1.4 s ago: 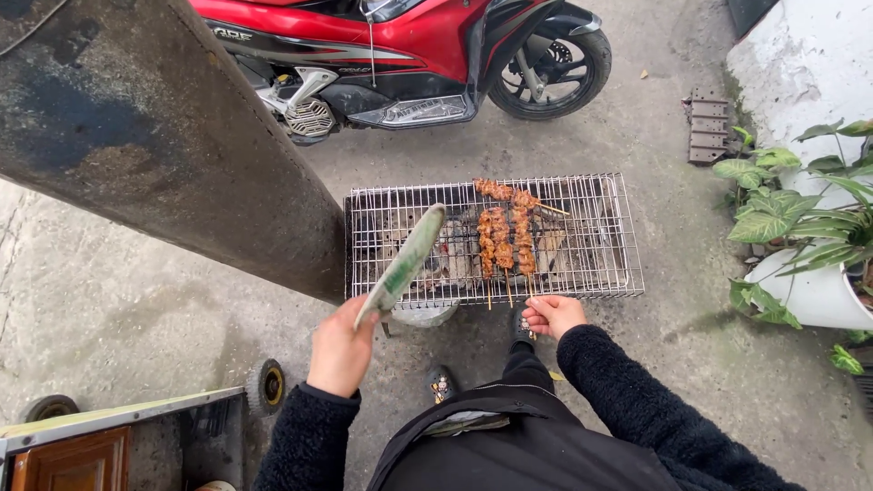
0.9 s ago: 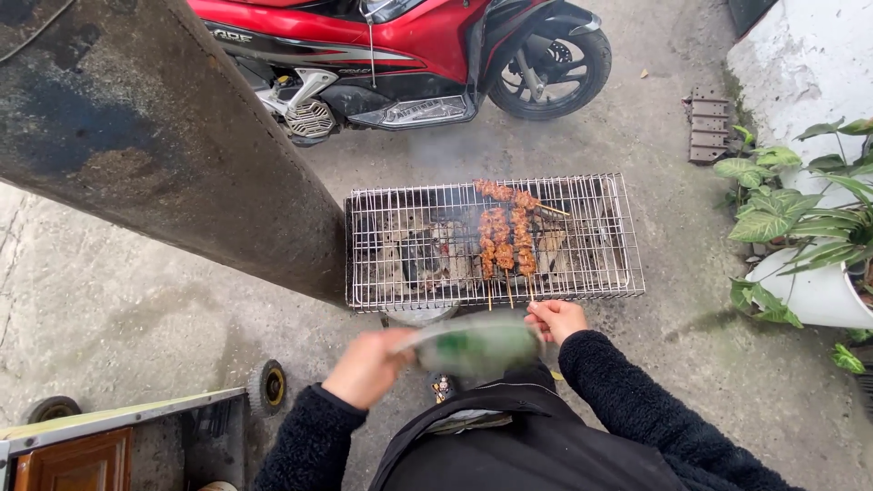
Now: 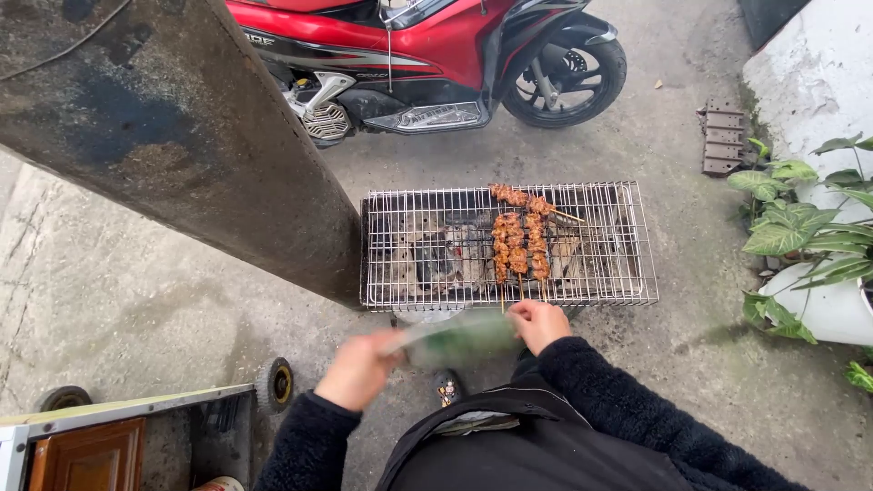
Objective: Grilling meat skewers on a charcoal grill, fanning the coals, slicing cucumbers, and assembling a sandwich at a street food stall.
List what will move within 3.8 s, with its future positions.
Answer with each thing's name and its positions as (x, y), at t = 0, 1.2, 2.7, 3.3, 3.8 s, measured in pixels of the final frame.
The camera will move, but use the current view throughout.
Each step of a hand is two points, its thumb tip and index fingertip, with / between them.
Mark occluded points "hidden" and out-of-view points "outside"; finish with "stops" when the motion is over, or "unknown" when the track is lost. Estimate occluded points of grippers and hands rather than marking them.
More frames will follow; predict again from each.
green and white hand fan: (457, 337) (410, 291) (377, 293) (371, 296) (381, 295)
left hand: (385, 351)/(412, 325) (367, 337)/(380, 326) (353, 347)/(358, 333) (346, 355)/(348, 335) (353, 350)/(355, 330)

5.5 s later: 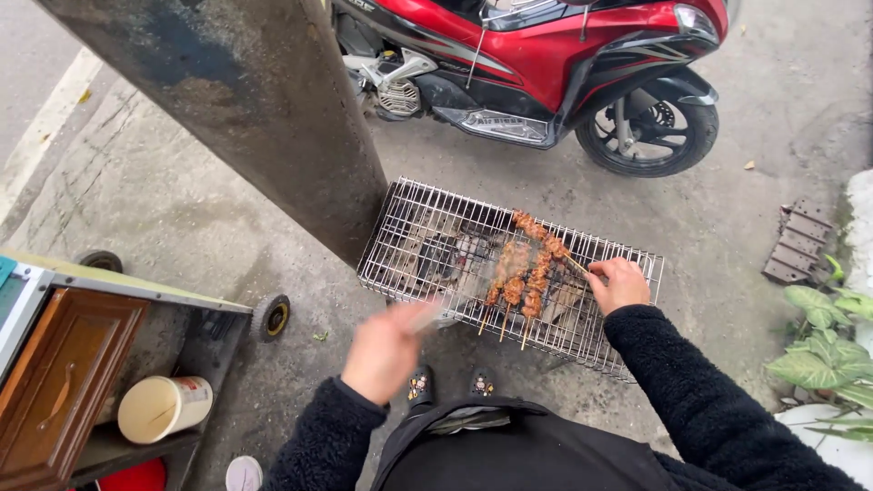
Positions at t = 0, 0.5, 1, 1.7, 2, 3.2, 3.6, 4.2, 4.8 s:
green and white hand fan: (471, 284) (460, 272) (523, 379) (384, 229) (399, 248) (445, 254) (421, 218) (392, 262) (500, 369)
left hand: (428, 334)/(447, 308) (408, 322)/(433, 297) (418, 344)/(467, 328) (360, 312)/(389, 281) (365, 322)/(399, 302) (382, 306)/(408, 286) (385, 293)/(406, 277) (357, 317)/(366, 314) (405, 337)/(453, 324)
right hand: (588, 275)/(589, 268) (584, 265)/(583, 262) (622, 314)/(619, 312) (609, 295)/(608, 293) (582, 261)/(586, 260) (685, 366)/(674, 362) (832, 339)/(824, 338) (594, 256)/(597, 258) (592, 411)/(590, 414)

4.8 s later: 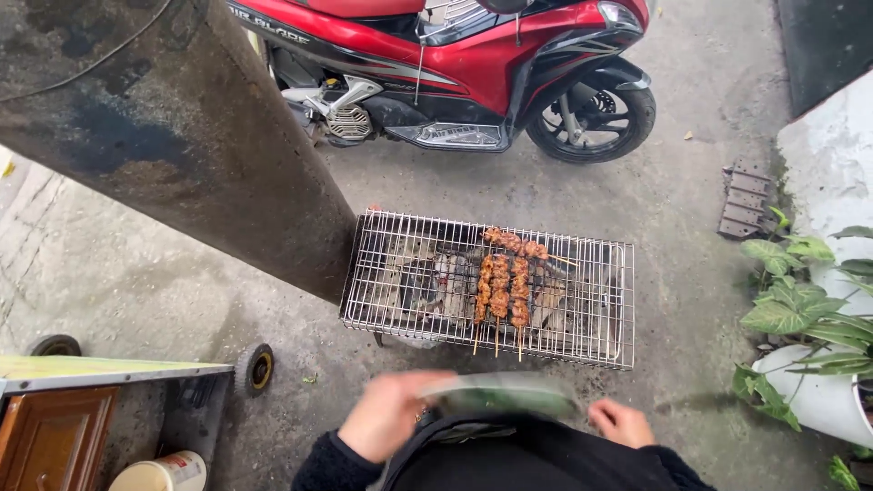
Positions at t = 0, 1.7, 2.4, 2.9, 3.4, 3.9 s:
green and white hand fan: (499, 397) hidden (607, 483) (609, 483) (524, 464) (480, 465)
meat skewer: (501, 286) (501, 286) (501, 288) (500, 290) (406, 274) (385, 273)
meat skewer: (520, 292) (520, 292) (524, 292) (523, 299) (427, 279) (403, 272)
right hand: (592, 408)/(591, 411) (527, 375)/(528, 381) (518, 356)/(517, 355) (516, 359)/(515, 356) (432, 348)/(429, 344) (422, 344)/(420, 354)

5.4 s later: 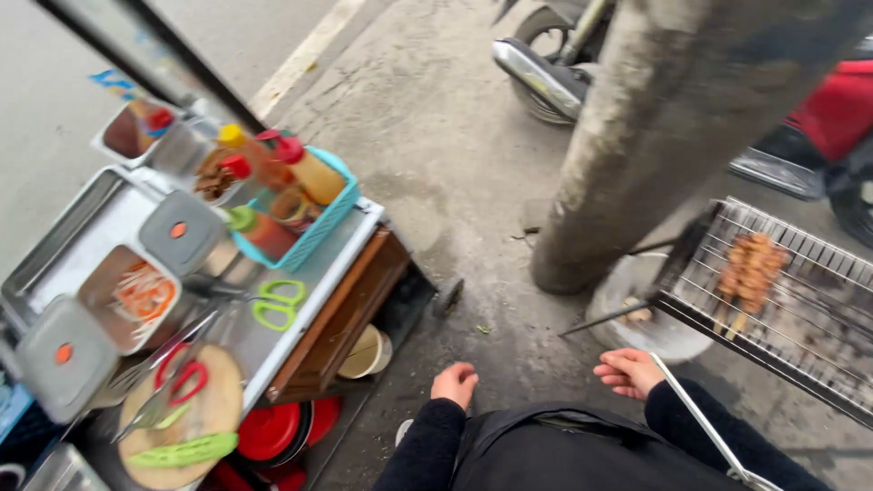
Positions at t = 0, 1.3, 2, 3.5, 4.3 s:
green and white hand fan: (703, 423) (565, 374) (586, 403) outside outside
meat skewer: (765, 276) (765, 276) (765, 276) (736, 281) (782, 275)
green-handled scissors: (256, 299) (256, 299) (256, 299) (847, 394) outside
left hand: (474, 375)/(470, 367) (201, 385)/(191, 382) (277, 313)/(272, 318) (723, 325)/(704, 322) (749, 330)/(743, 337)
right hand: (605, 353)/(600, 357) (472, 336)/(472, 337) (487, 348)/(486, 348) (799, 385)/(801, 383) (860, 366)/(868, 329)

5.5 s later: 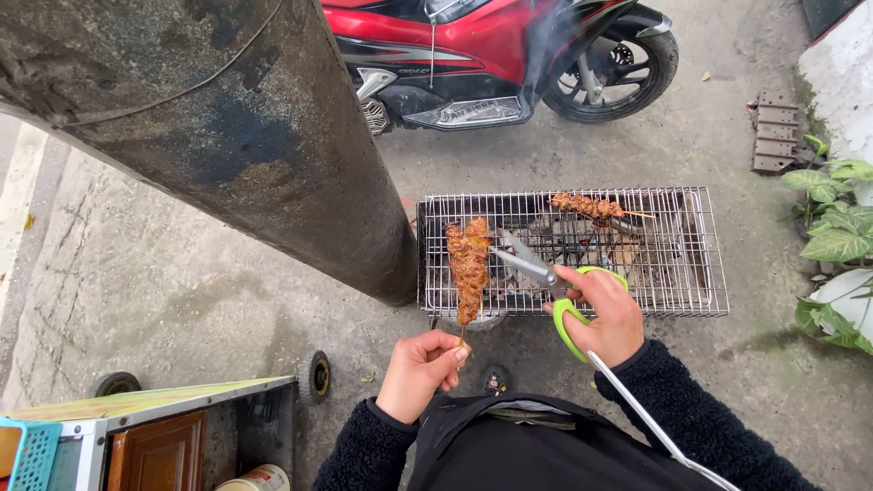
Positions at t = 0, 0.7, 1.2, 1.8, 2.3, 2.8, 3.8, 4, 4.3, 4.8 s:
green and white hand fan: (647, 420) (645, 416) (636, 420) (641, 421) (642, 423) (659, 435) (650, 423) (653, 422) (653, 423) (644, 427)
meat skewer: (469, 277) (450, 275) (458, 277) (458, 275) (448, 269) (500, 256) stops
meat skewer: (479, 239) (479, 239) (479, 239) (479, 239) (479, 239) (479, 239) (476, 252) (478, 250) (493, 253) (482, 258)
green-handled scissors: (557, 284) (551, 285) (526, 305) (528, 301) (528, 324) (592, 327) (578, 326) (579, 305) (568, 294) (559, 295)
left hand: (465, 351)/(467, 357) (451, 350)/(462, 351) (458, 352)/(469, 352) (458, 353)/(470, 351) (452, 343)/(461, 340) (504, 309)/(505, 309) (482, 313)/(477, 317) (484, 305)/(486, 304) (483, 330)/(489, 326) (463, 347)/(469, 345)
right hand: (552, 304)/(555, 272) (539, 310)/(547, 269) (529, 321)/(522, 289) (535, 319)/(528, 288) (531, 336)/(525, 309) (580, 344)/(594, 317) (568, 339)/(578, 313) (569, 328)/(579, 295) (579, 312)/(569, 280) (568, 304)/(562, 282)

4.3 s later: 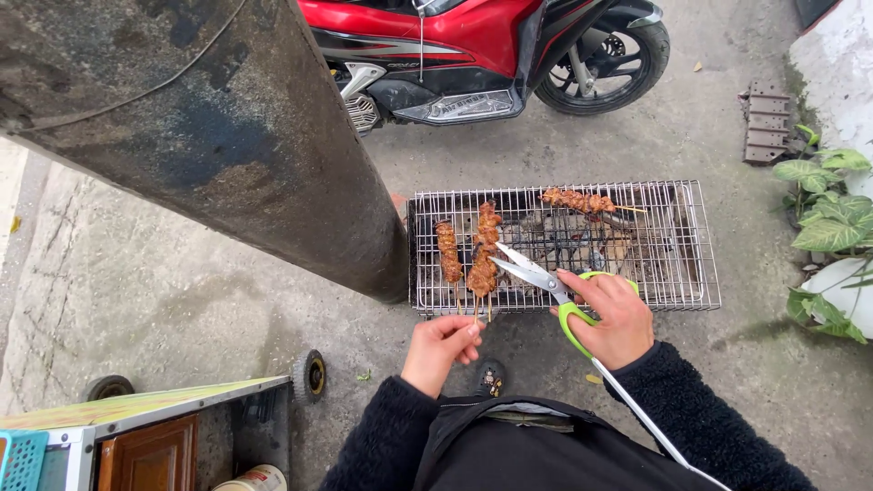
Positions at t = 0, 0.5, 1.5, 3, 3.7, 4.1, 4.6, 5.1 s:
green and white hand fan: (647, 420) (637, 425) (614, 427) (619, 416) (612, 410) (622, 410) (633, 424) (629, 419)
meat skewer: (484, 251) (467, 263) (451, 260) (431, 280) (454, 276) (452, 261) (456, 254) (456, 254)
green-handled scissors: (561, 291) (550, 293) (527, 299) (554, 283) (533, 286) (560, 276) (587, 304) (566, 296)
left hand: (475, 329)/(481, 325) (455, 347)/(461, 345) (450, 348)/(453, 348) (436, 371)/(450, 366) (453, 371)/(469, 367) (461, 334)/(468, 330) (457, 318)/(451, 318) (458, 326)/(463, 320)
right hand: (571, 309)/(561, 277) (560, 302)/(554, 279) (534, 309)/(527, 280) (539, 311)/(551, 268) (545, 291)/(533, 267) (555, 298)/(559, 265) (571, 328)/(585, 291) (572, 317)/(569, 288)

